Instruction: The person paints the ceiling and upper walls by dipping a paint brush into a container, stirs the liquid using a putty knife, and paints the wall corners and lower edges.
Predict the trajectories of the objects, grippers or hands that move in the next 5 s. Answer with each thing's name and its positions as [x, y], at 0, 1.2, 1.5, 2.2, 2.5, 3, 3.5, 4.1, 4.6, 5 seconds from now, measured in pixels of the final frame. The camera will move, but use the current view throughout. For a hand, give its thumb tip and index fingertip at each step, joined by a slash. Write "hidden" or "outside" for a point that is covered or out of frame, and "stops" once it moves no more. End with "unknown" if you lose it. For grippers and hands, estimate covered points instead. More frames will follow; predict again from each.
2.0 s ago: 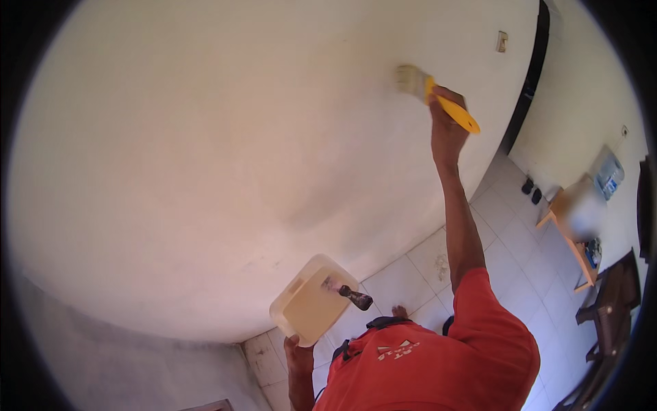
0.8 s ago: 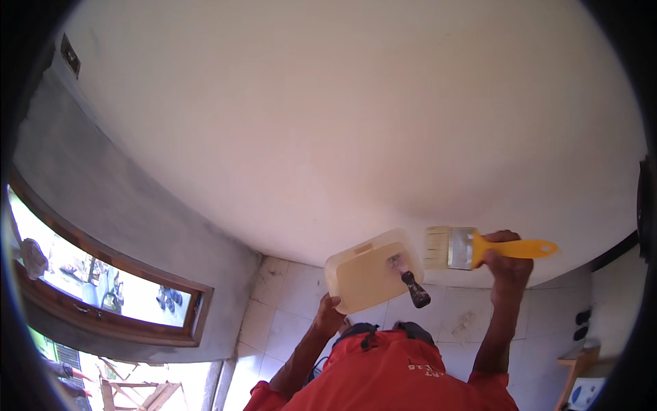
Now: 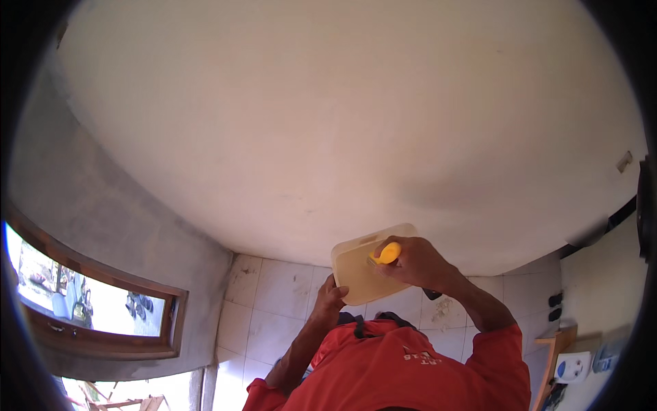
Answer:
yellow-handled paint brush: [385, 255] [446, 86] [434, 48] [277, 69] [550, 108] [335, 102] [363, 71] [474, 137] [495, 140] [331, 155]
translucent plastic container: [370, 265] [347, 257] [347, 258] [336, 263] [333, 264] [328, 268] [329, 268] [326, 270] stops
black-handled putty knife: [431, 292] [388, 266] [386, 268] [376, 269] [372, 271] [367, 274] [369, 276] [364, 276] stops
left hand: [345, 288]/[351, 272] [309, 282]/[319, 266] [308, 283]/[320, 267] [301, 289]/[313, 273] [296, 290]/[308, 273] [292, 294]/[303, 279] [292, 295]/[304, 277] [291, 299]/[299, 280] stops
right hand: [382, 267]/[381, 254] [471, 91]/[464, 78] [435, 54]/[447, 39] [280, 66]/[264, 55] [546, 102]/[554, 99] [323, 109]/[324, 90] [354, 76]/[347, 56] [459, 133]/[469, 120] [488, 148]/[496, 138] [327, 164]/[325, 152]

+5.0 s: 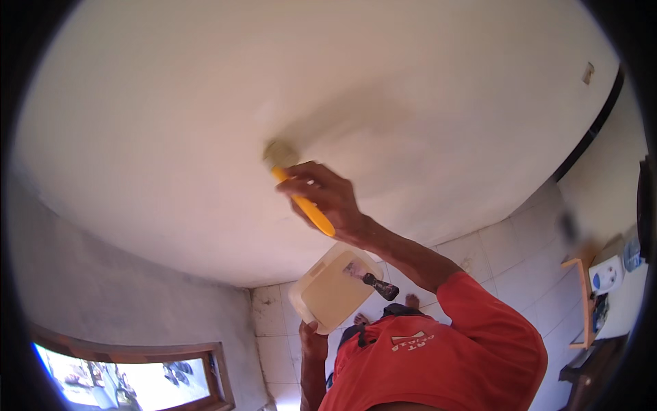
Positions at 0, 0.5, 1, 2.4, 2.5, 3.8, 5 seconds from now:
yellow-handled paint brush: [293, 187] [481, 118] [524, 57] [503, 88] [504, 91] [414, 139] [331, 188]
translucent plastic container: [335, 288] [338, 280] [332, 278] [330, 274] [331, 275] [335, 275] [339, 276]
black-handled putty knife: [372, 281] [375, 276] [366, 274] [365, 272] [365, 273] [372, 270] [377, 268]
left hand: [314, 323]/[316, 302] [318, 317]/[319, 297] [308, 314]/[312, 293] [304, 310]/[309, 291] [304, 310]/[309, 290] [309, 311]/[314, 292] [315, 314]/[321, 293]
right hand: [293, 196]/[285, 188] [468, 116]/[478, 105] [518, 52]/[526, 45] [494, 93]/[499, 83] [493, 94]/[498, 84] [408, 148]/[407, 137] [342, 192]/[333, 186]

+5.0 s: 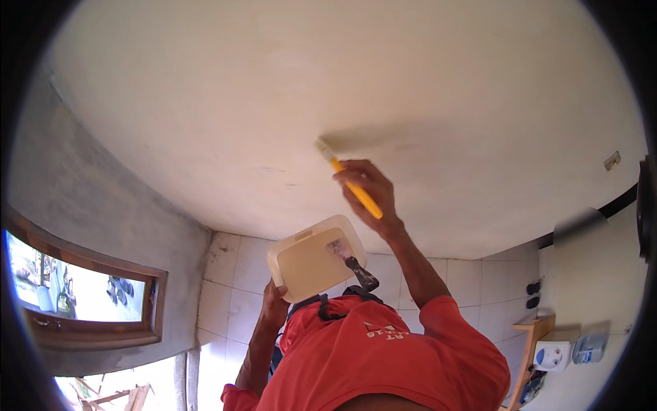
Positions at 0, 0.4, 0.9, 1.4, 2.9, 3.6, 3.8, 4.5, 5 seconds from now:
yellow-handled paint brush: [345, 175] [423, 142] [505, 170] [401, 187] [388, 165] [394, 156] [382, 170] [337, 205] [349, 192]
translucent plastic container: [315, 259] [309, 260] [305, 253] [324, 248] [317, 201] [327, 206] [330, 213] [333, 223] [330, 221]
black-handled putty knife: [353, 264] [349, 264] [341, 262] [361, 261] [373, 211] [390, 222] [388, 227] [404, 254] [393, 243]
left hand: [281, 287]/[292, 268] [277, 290]/[289, 271] [269, 282]/[282, 266] [289, 266]/[301, 256] [265, 225]/[291, 216] [269, 224]/[294, 211] [272, 227]/[300, 216] [289, 240]/[306, 224] [285, 241]/[306, 223]
right hand: [353, 182]/[348, 173] [407, 153]/[407, 139] [499, 175]/[504, 172] [396, 193]/[400, 183] [402, 153]/[395, 149] [415, 139]/[405, 134] [384, 178]/[379, 163] [336, 208]/[339, 198] [351, 198]/[351, 187]

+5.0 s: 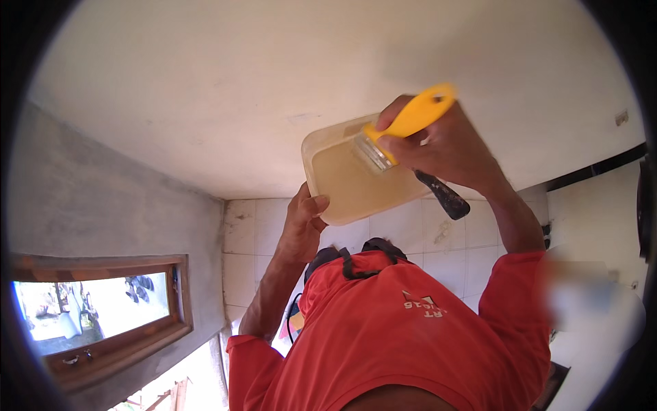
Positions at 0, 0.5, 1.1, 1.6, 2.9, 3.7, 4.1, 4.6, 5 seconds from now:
yellow-handled paint brush: [392, 136] [423, 126] [452, 107] hidden hidden hidden hidden hidden hidden
translucent plastic container: [364, 170] [361, 163] [358, 174] [348, 169] hidden hidden [331, 177] [336, 178] [339, 179]
black-handled putty knife: [433, 185] [424, 173] [408, 182] [393, 175] hidden hidden [371, 178] [375, 180] [379, 181]
left hand: [323, 197]/[335, 175] [321, 192]/[332, 173] [311, 204]/[323, 184] [312, 207]/[321, 190] unknown
right hand: [395, 141]/[393, 129] [422, 130]/[422, 118] [480, 101]/[462, 97] unknown

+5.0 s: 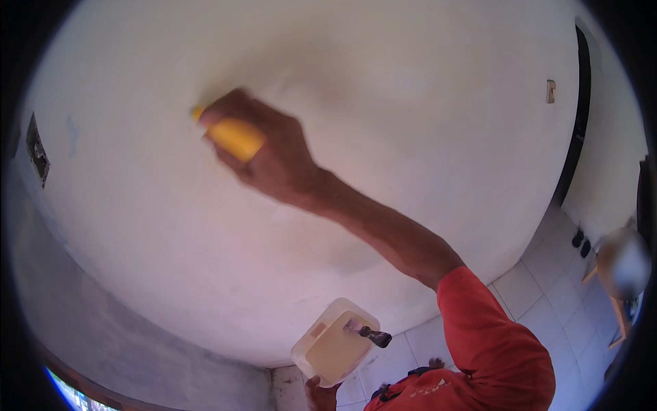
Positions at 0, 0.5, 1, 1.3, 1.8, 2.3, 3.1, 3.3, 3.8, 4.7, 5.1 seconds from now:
yellow-handled paint brush: [221, 127] [315, 129] [466, 81] [334, 166] [385, 111] [472, 36] [386, 75] [299, 127] [397, 101] [424, 105] [491, 76]
right hand: [230, 130]/[222, 116] [317, 139]/[306, 129] [448, 81]/[451, 71] [335, 168]/[329, 158] [391, 123]/[386, 111] [465, 47]/[465, 34] [380, 82]/[374, 64] [297, 131]/[292, 115] [414, 114]/[397, 105] [427, 110]/[427, 98] [487, 84]/[488, 72]

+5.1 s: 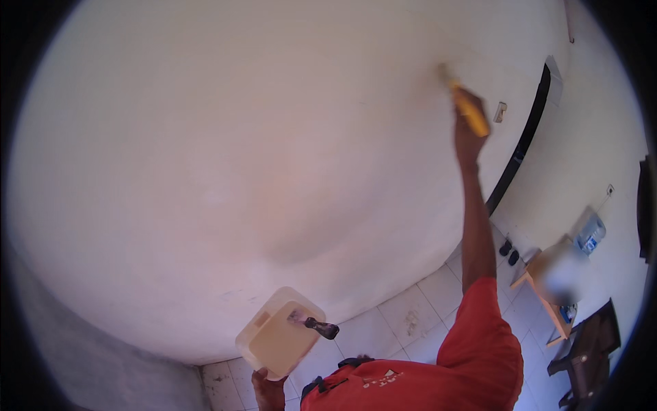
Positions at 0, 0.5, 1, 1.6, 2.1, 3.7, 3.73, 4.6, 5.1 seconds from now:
yellow-handled paint brush: [461, 98] [491, 95] [428, 110] [406, 167] [337, 231] [307, 266] [307, 264] [312, 267] [305, 262]
translucent plastic container: [280, 333] [280, 333] [280, 332] [280, 334] [281, 333] [268, 332] [267, 331] [275, 331] [278, 327]
black-handled putty knife: [313, 324] [314, 325] [313, 324] [314, 325] [315, 323] [303, 317] [302, 317] [320, 322] [323, 302]
left hand: [262, 369]/[265, 350] [261, 370]/[265, 351] [259, 369]/[264, 350] [261, 372]/[263, 353] [264, 370]/[265, 351] [264, 365]/[267, 352] [263, 364]/[266, 352] [256, 355]/[264, 341] [267, 359]/[270, 344]
right hand: [455, 104]/[460, 94] [487, 96]/[490, 90] [432, 114]/[433, 105] [406, 175]/[407, 164] [334, 237]/[334, 228] [313, 256]/[306, 254] [313, 256]/[306, 254] [317, 264]/[312, 261] [315, 251]/[306, 251]

